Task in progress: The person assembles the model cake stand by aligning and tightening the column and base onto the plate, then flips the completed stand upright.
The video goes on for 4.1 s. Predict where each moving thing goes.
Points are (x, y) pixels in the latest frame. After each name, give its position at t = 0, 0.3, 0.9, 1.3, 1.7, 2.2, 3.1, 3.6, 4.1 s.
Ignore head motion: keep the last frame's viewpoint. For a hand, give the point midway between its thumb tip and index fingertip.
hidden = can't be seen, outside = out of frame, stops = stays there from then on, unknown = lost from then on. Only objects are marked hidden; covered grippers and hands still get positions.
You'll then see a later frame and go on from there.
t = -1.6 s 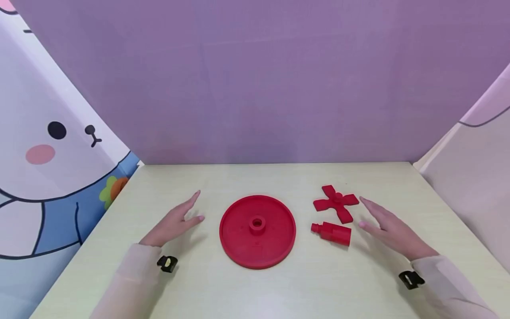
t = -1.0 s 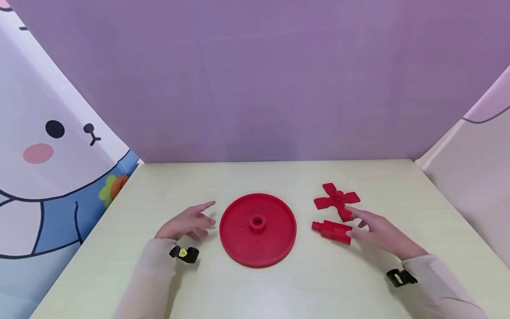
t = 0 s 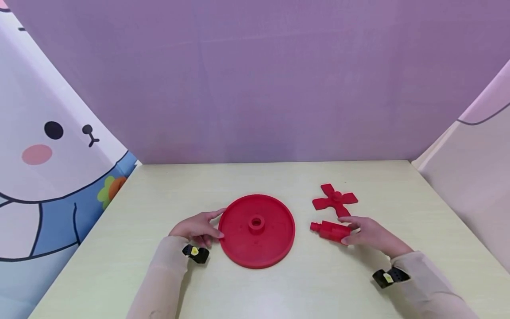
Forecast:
red cylindrical column: (331, 231) (331, 231) (331, 230) (328, 226) (320, 225) (306, 223) (282, 220) (274, 217) (273, 217)
right hand: (338, 232) (337, 233) (335, 232) (334, 228) (325, 226) (311, 224) (286, 220) (280, 217) (279, 218)

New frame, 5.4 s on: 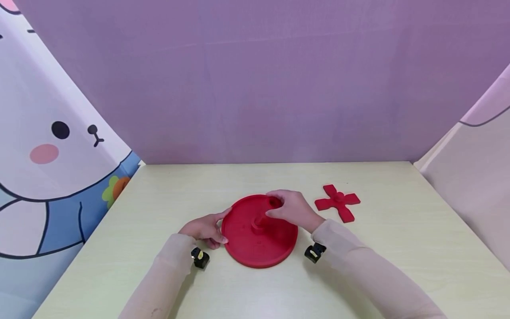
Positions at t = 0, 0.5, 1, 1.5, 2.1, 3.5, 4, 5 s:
right hand: (264, 204) (253, 206) (252, 206) (264, 198) (260, 202) (256, 207) (255, 208) (255, 214)

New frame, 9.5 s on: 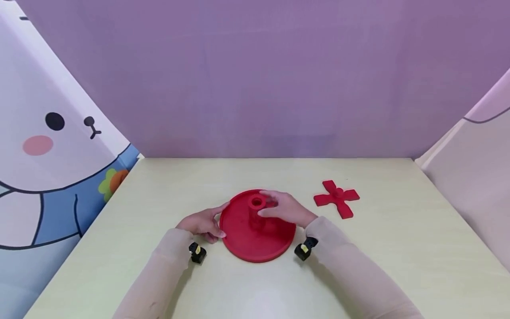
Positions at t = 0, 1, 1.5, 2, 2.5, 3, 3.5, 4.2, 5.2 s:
red four-legged base: (337, 198) (337, 198) (336, 198) (337, 198) (331, 202) (330, 198) (327, 200) (312, 196) (280, 190)
right hand: (257, 202) (346, 204) (342, 210) (340, 211) (340, 213) (339, 204) (333, 202) (321, 197) (292, 196)

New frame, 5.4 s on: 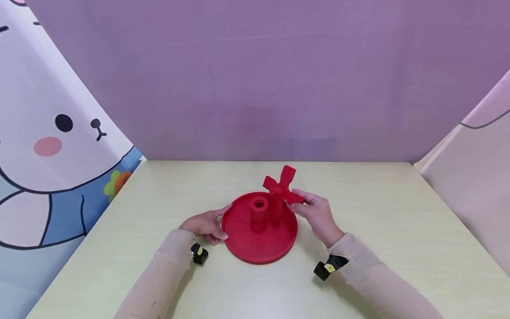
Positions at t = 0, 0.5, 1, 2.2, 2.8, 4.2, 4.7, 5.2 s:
red four-legged base: (281, 191) (275, 191) (270, 192) (263, 196) (260, 198) stops
right hand: (291, 197) (284, 198) (280, 201) (273, 204) (270, 213) (266, 198) (264, 202) (264, 205)

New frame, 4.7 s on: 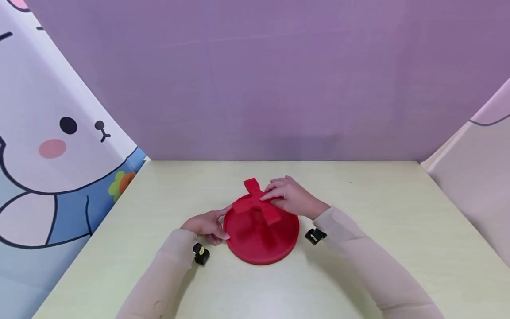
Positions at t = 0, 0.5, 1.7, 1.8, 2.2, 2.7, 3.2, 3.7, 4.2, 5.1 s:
right hand: (264, 202) (264, 206) (266, 206) (266, 205) (266, 209) (262, 209) (267, 203) (267, 211) (272, 203) (264, 216)

